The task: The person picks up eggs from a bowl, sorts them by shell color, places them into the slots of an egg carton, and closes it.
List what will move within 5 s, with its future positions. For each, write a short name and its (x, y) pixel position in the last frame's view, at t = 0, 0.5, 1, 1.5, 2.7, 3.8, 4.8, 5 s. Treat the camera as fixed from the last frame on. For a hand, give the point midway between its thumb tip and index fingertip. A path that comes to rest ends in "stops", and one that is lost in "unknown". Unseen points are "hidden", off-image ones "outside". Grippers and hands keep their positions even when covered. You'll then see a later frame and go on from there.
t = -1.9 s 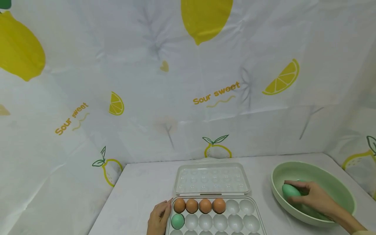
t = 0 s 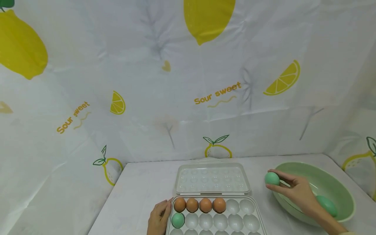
green egg: (272, 179) (257, 182) (244, 186) (232, 187) (193, 208) (191, 220) stops
right hand: (275, 178) (260, 181) (246, 186) (233, 188) (192, 210) (190, 222) (200, 201) (206, 198)

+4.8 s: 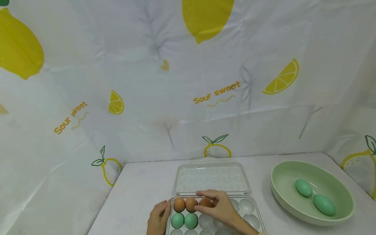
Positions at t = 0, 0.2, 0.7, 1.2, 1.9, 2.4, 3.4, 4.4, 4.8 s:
green egg: (304, 187) (304, 187) (304, 187) (304, 187) (304, 187) (304, 187) (304, 187) (300, 187) (296, 184)
right hand: (200, 201) (206, 198) (216, 193) (229, 187) (250, 182) (268, 181) (301, 179) (298, 187) (296, 183)

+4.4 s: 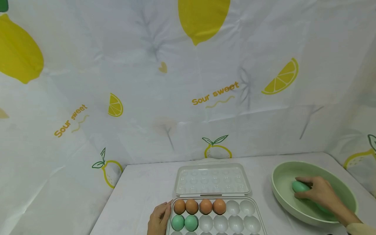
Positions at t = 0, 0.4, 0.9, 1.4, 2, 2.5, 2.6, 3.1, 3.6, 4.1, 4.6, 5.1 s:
green egg: (301, 188) (297, 185) (294, 179) (286, 174) (273, 174) (258, 179) (255, 179) (241, 183) (232, 187) (219, 198) (206, 215) (205, 222)
right hand: (300, 188) (297, 184) (296, 179) (290, 174) (277, 172) (261, 178) (257, 179) (244, 182) (233, 188) (219, 199) (206, 217) (205, 224)

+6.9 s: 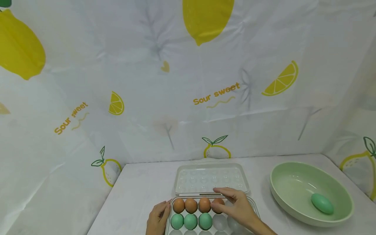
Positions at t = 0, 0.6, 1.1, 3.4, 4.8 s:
green egg: (322, 203) (322, 203) (322, 203) (322, 203) (307, 191)
right hand: (217, 198) (239, 184) (252, 182) (316, 190) (305, 189)

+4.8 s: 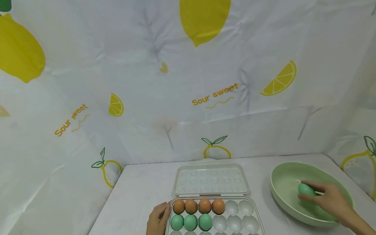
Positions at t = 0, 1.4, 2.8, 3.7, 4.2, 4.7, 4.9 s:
green egg: (307, 191) (277, 178) (230, 199) (220, 221) stops
right hand: (306, 189) (279, 177) (231, 199) (220, 221) (229, 207) (256, 189) (255, 191)

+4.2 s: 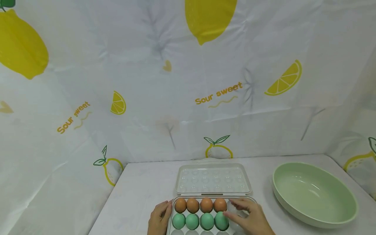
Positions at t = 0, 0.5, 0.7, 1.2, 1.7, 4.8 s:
left hand: (177, 203) (177, 203) (176, 201) (179, 195) (177, 193) unknown
right hand: (231, 207) (258, 189) stops

